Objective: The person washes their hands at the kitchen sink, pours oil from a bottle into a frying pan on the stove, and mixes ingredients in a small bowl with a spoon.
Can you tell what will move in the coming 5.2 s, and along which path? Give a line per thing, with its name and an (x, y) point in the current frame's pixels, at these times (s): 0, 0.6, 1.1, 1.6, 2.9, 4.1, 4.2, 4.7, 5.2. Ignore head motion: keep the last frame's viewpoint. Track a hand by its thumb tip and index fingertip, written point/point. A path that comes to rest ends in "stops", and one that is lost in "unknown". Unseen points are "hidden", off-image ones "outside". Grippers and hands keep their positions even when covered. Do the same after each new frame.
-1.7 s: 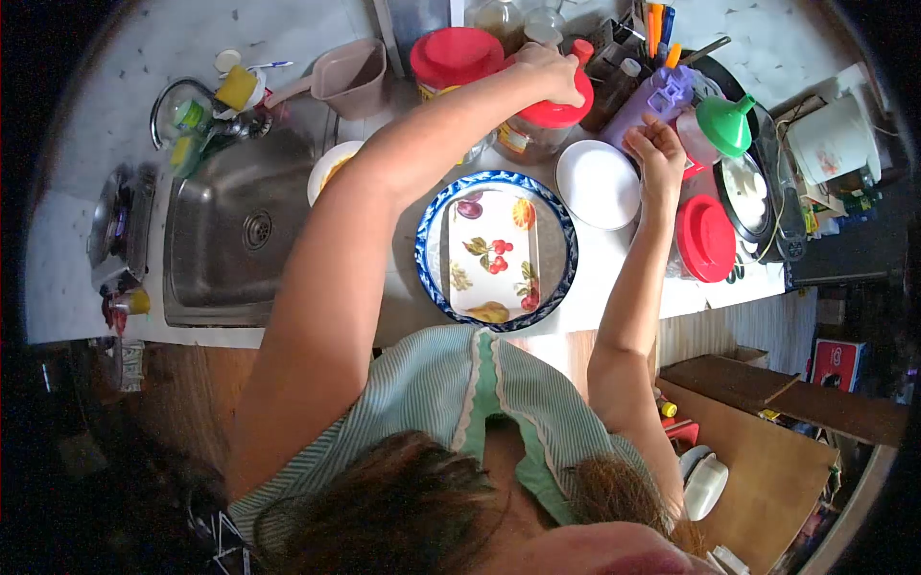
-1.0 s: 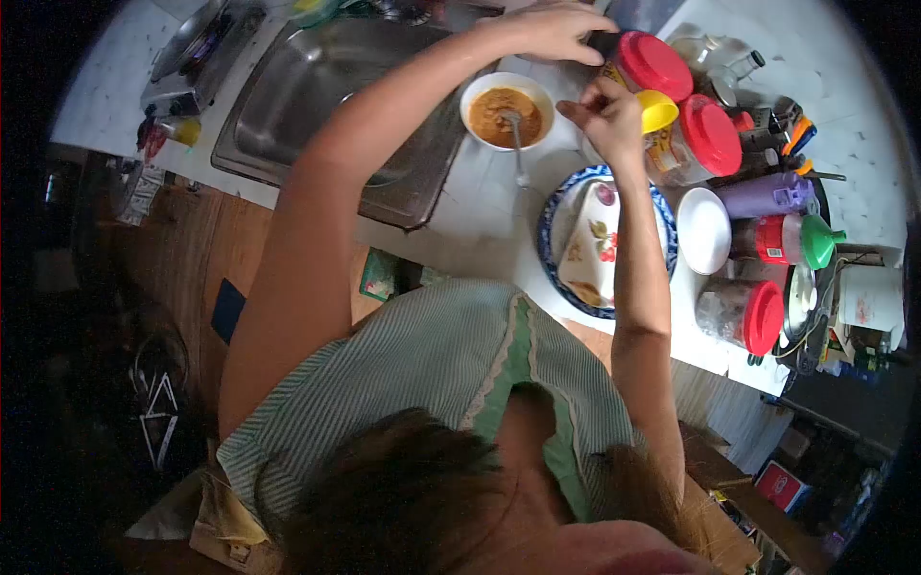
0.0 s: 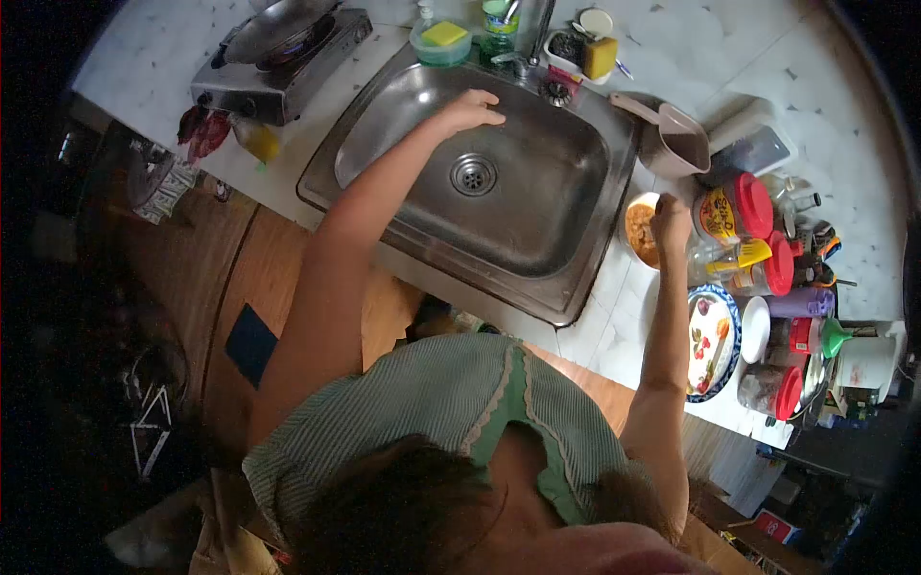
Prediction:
left hand: (503, 121)/(496, 101) (501, 60)/(498, 57) (472, 90)/(475, 93) (520, 106)/(529, 112) (445, 161)/(439, 134) (439, 164)/(447, 158) (424, 176)/(426, 170) (345, 173)/(353, 153) (256, 152)/(238, 127)
right hand: (660, 216)/(658, 203) (648, 209)/(651, 192) (490, 93)/(487, 94) (504, 75)/(508, 57) (519, 173)/(535, 155) (509, 168)/(512, 167) (480, 183)/(485, 182) (398, 160)/(409, 137) (389, 146)/(390, 118)

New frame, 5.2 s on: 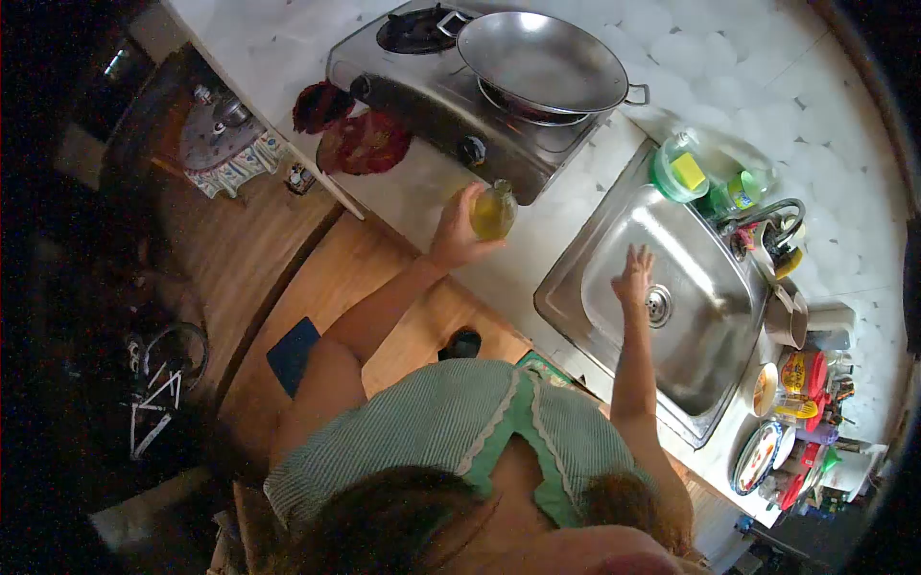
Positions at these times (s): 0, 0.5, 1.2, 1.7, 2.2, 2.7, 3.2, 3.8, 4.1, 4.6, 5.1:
clear bottle of yellow cooking oil: (494, 211) (537, 201) (629, 98) (621, 90) (622, 88) (598, 75) (561, 50) (617, 54) (617, 72) (596, 81) (619, 102)
small green bottle cap: hidden hidden (479, 245) (480, 248) (483, 247) hidden hidden hidden hidden hidden (506, 227)
left hand: (500, 237)/(479, 188) (550, 232)/(529, 178) (474, 245)/(490, 230) (477, 245)/(490, 239) (477, 252)/(492, 240) (477, 250)/(497, 228) (474, 248)/(490, 226) (470, 251)/(487, 230) (490, 245)/(506, 227) (487, 249)/(505, 232) (506, 234)/(513, 218)
right hand: (624, 276)/(633, 246) (512, 238)/(556, 194) (630, 135)/(647, 81) (632, 126)/(636, 73) (638, 122)/(633, 70) (623, 109)/(611, 55) (589, 75)/(569, 26) (628, 80)/(625, 35) (632, 104)/(630, 55) (622, 114)/(608, 61) (602, 128)/(642, 86)

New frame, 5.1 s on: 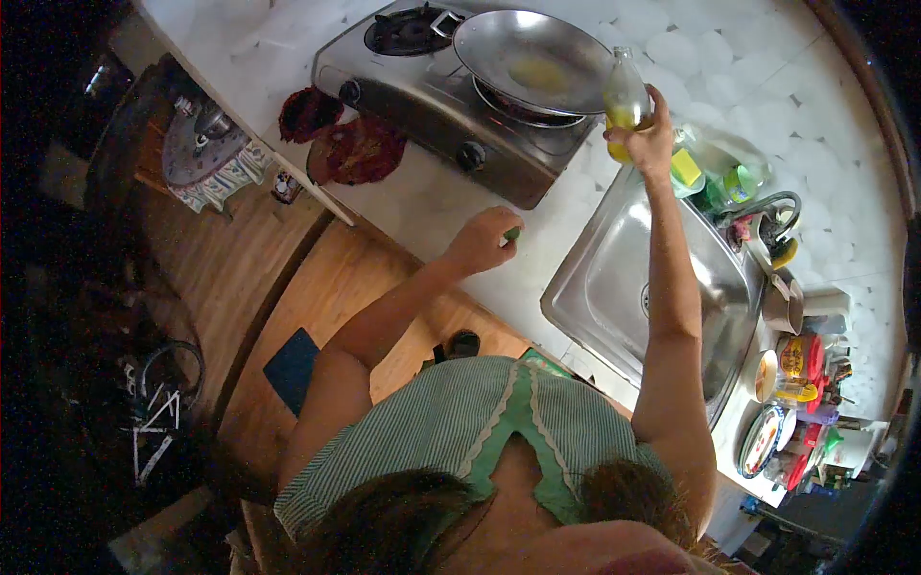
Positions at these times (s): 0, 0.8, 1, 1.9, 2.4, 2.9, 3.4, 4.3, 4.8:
clear bottle of yellow cooking oil: (623, 103) (552, 226) (552, 229) (642, 132) (721, 43) hidden hidden hidden hidden
small green bottle cap: (512, 234) (561, 199) (562, 204) hidden hidden hidden hidden hidden hidden
left hand: (512, 242)/(519, 225) (561, 207)/(565, 191) (564, 214)/(567, 195) (561, 231)/(564, 208) (699, 105)/outside unknown
right hand: (608, 132)/(646, 88) (521, 241)/(554, 209) (522, 239)/(555, 210) (528, 236)/(557, 211) (678, 67)/(710, 26) (762, 256)/(782, 220) (715, 379)/(720, 370) (759, 403)/(761, 393) (764, 396)/(762, 392)

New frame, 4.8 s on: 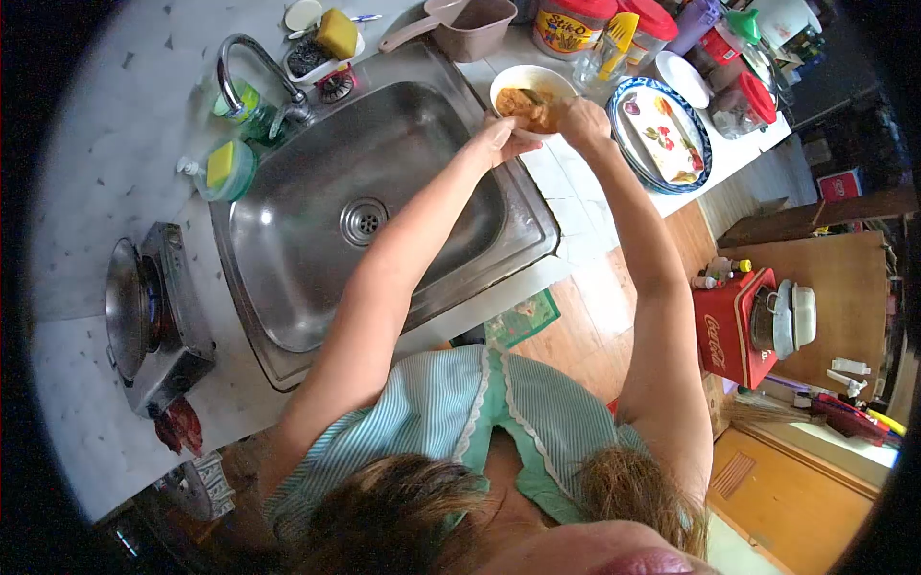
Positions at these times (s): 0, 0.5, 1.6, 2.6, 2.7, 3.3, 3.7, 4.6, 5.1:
small white bowl of orange mixture: (531, 102) (520, 129) (257, 329) (228, 393) (228, 396) stops
metal spoon: (544, 103) hidden (268, 325) (205, 383) (215, 394) (228, 388) (237, 371) (217, 391) (220, 392)
left hand: (524, 116)/(529, 112) (509, 146)/(506, 125) (260, 347)/(268, 339) (236, 412)/(236, 388) (238, 414)/(237, 389) (257, 417)/(231, 403) stops
right hand: (568, 114)/(564, 111) (536, 118)/(538, 120) (292, 313)/(286, 310) (205, 376)/(206, 375) (213, 389)/(212, 385) (222, 381)/(223, 375) (234, 365)/(237, 362) (217, 384)/(218, 380) (219, 388)/(219, 382)

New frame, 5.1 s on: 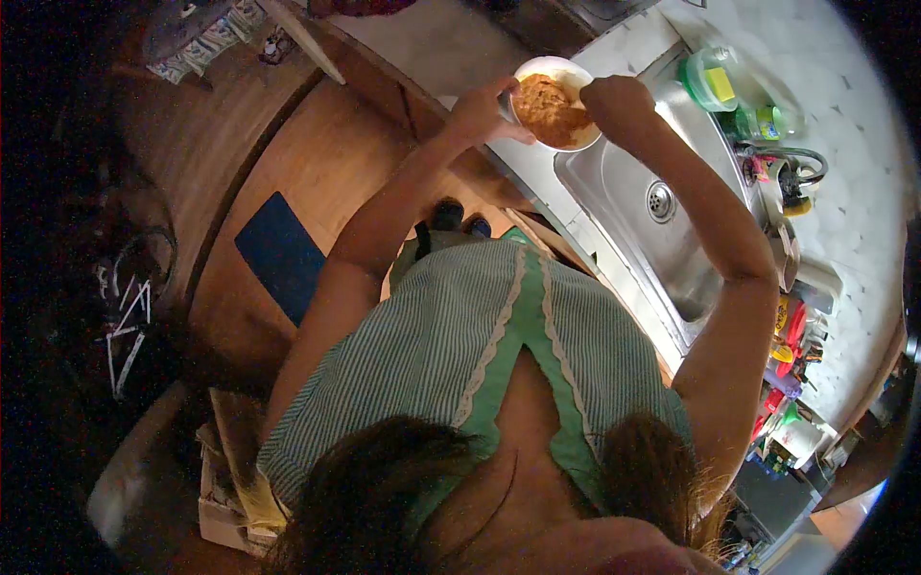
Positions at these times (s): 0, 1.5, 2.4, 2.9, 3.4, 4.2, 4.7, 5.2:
metal spoon: (574, 99) (558, 107) (557, 75) (572, 86) (571, 91) (577, 117) (583, 88) (586, 82)
right hand: (594, 107)/(592, 103) (582, 111)/(575, 107) (588, 91)/(587, 85) (597, 91)/(598, 88) (591, 91)/(594, 88) (614, 127)/(598, 118) (602, 106)/(600, 100) (614, 94)/(609, 91)

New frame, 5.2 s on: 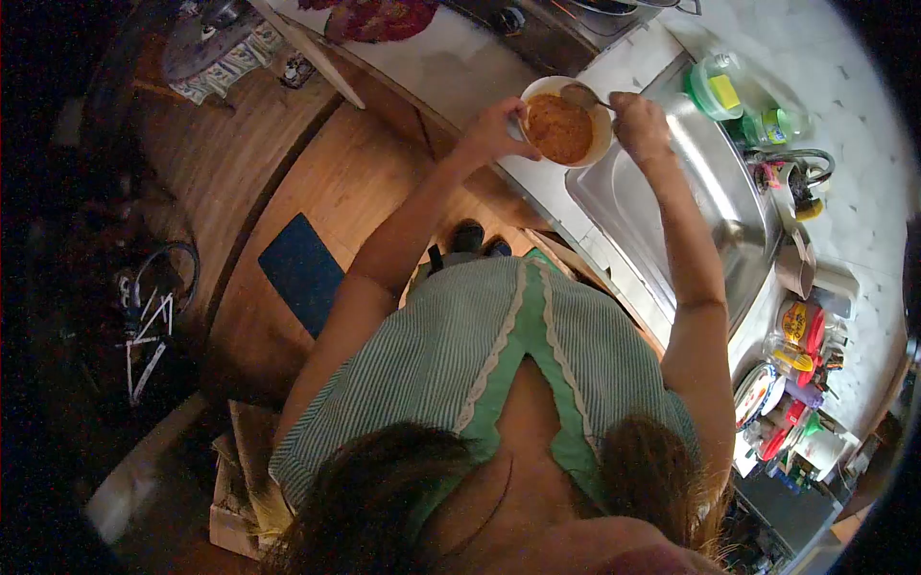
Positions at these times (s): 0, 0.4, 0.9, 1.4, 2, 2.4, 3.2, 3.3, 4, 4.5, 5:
metal spoon: (590, 99) (586, 98) (586, 105) (580, 140) (589, 138) (583, 100) (571, 102) (577, 122) (586, 113) (578, 116) (571, 93)
right hand: (618, 109)/(613, 107) (615, 103)/(605, 99) (616, 106)/(611, 103) (591, 140)/(581, 133) (610, 145)/(596, 134) (609, 110)/(604, 106) (589, 108)/(583, 102) (593, 123)/(586, 117) (611, 128)/(600, 117) (599, 119)/(594, 116) (599, 109)/(594, 105)

